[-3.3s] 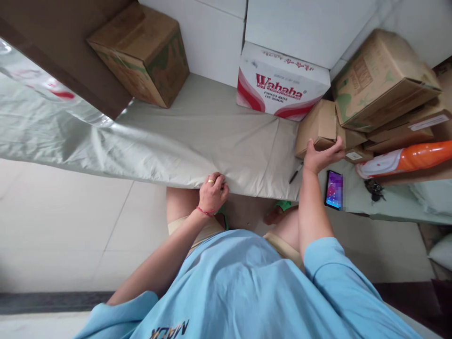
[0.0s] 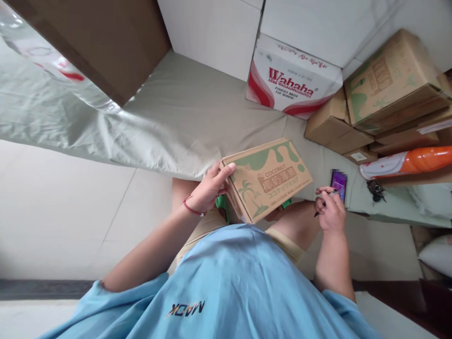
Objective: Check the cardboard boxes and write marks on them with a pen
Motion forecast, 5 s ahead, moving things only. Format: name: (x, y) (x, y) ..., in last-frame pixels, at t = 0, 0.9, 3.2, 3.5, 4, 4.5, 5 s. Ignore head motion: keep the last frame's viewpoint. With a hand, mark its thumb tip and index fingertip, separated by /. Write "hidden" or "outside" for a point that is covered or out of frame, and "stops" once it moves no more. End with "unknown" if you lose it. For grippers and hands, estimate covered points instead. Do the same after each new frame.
coconut-print cardboard box marked 2422: (267, 179) (257, 177) (274, 176) (291, 178) (294, 179) (287, 168) (272, 165)
black and white pen: (326, 201) (331, 213) (332, 215) (347, 206) (365, 195) (385, 181) (286, 122)
right hand: (321, 192)/(321, 190) (313, 201)/(310, 182) (315, 199)/(314, 186) (336, 194)/(323, 185) unknown

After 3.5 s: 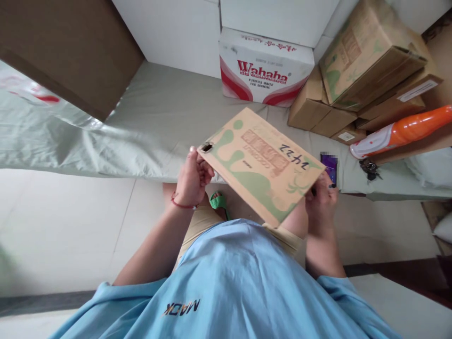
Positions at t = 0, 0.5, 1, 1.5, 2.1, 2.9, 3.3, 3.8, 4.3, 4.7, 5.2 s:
coconut-print cardboard box marked 2422: (261, 165) (270, 166) (260, 156) (250, 158) stops
black and white pen: (329, 186) (342, 172) (359, 154) (254, 110) (250, 112) (251, 109) stops
left hand: (198, 143)/(208, 166) (238, 151)/(236, 154) (264, 169)/(265, 159) (270, 173)/(267, 152) stops

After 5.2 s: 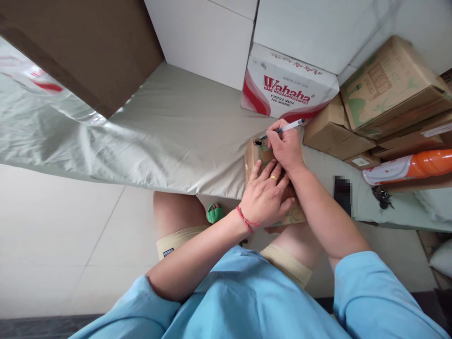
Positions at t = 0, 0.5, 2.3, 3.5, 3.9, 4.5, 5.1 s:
coconut-print cardboard box marked 2422: (271, 179) (271, 179) (283, 180) (291, 186) (289, 185) (286, 183) (260, 216)
black and white pen: (285, 128) (286, 129) (322, 184) stops
black smartphone: (343, 194) (343, 194) hidden (282, 169) (363, 179) (347, 184) (349, 192)
left hand: (292, 198)/(290, 173) (291, 198)/(291, 172) (269, 224)/(280, 211) (244, 220)/(241, 207) unknown

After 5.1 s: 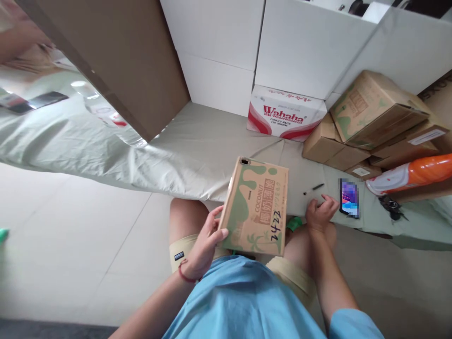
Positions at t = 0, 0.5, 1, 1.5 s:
coconut-print cardboard box marked 2422: (256, 207) (199, 174) (255, 185) (278, 179)
left hand: (232, 225)/(229, 207) (195, 214)/(169, 188) (245, 230)/(235, 205) (241, 185)/(240, 175)
right hand: (315, 200)/(320, 195) (315, 202)/(318, 197) (280, 234)/(276, 212) (304, 215)/(294, 212)

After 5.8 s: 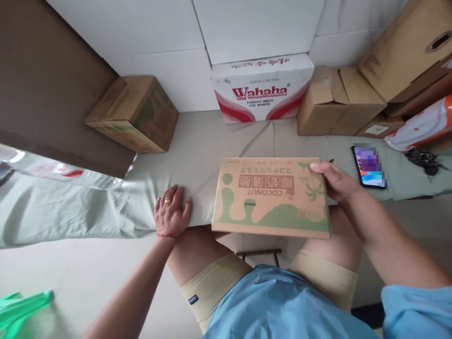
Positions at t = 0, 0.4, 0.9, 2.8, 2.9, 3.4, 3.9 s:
coconut-print cardboard box: (271, 196) (269, 187) (292, 196) (259, 228) (266, 222) (277, 220) (261, 218)
left hand: (188, 198)/(184, 187) (192, 214)/(201, 206) (296, 316)/(291, 263) (193, 254)/(206, 229) (208, 259)/(207, 228) (226, 273)/(209, 238) (261, 308)/(262, 291)
right hand: (312, 154)/(308, 149) (332, 182)/(319, 181) (345, 196)/(324, 194) (341, 320)/(344, 250) (363, 295)/(341, 225) (358, 255)/(330, 216) (314, 218)/(300, 212)

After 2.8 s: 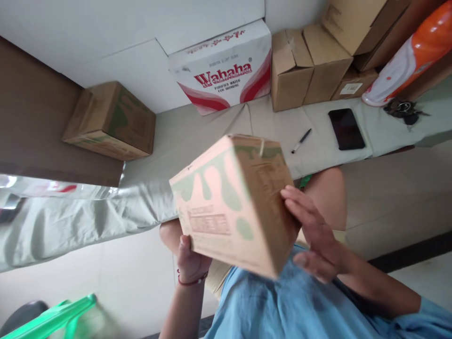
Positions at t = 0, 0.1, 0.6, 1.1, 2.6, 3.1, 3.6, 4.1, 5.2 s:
coconut-print cardboard box: (233, 202) (240, 196) (253, 194) (233, 194) (250, 149) (250, 152) (249, 159) stops
black and white pen: (302, 140) (302, 140) (302, 140) (302, 140) hidden outside (182, 85) (186, 86) (192, 89)
left hand: (182, 236)/(195, 215) (197, 238)/(196, 213) (215, 247)/(196, 221) (234, 264)/(213, 243) (280, 190)/(289, 174) (290, 181)/(279, 172) (290, 179)/(270, 143) (289, 179)/(271, 145) (292, 180)/(272, 146)
right hand: (296, 259)/(290, 202) (317, 238)/(301, 184) (324, 209)/(304, 181) (289, 186)/(280, 184) (301, 134)/(306, 133) (174, 54)/(166, 52) (182, 123)/(194, 124) (189, 123)/(200, 121) (182, 120)/(190, 122)

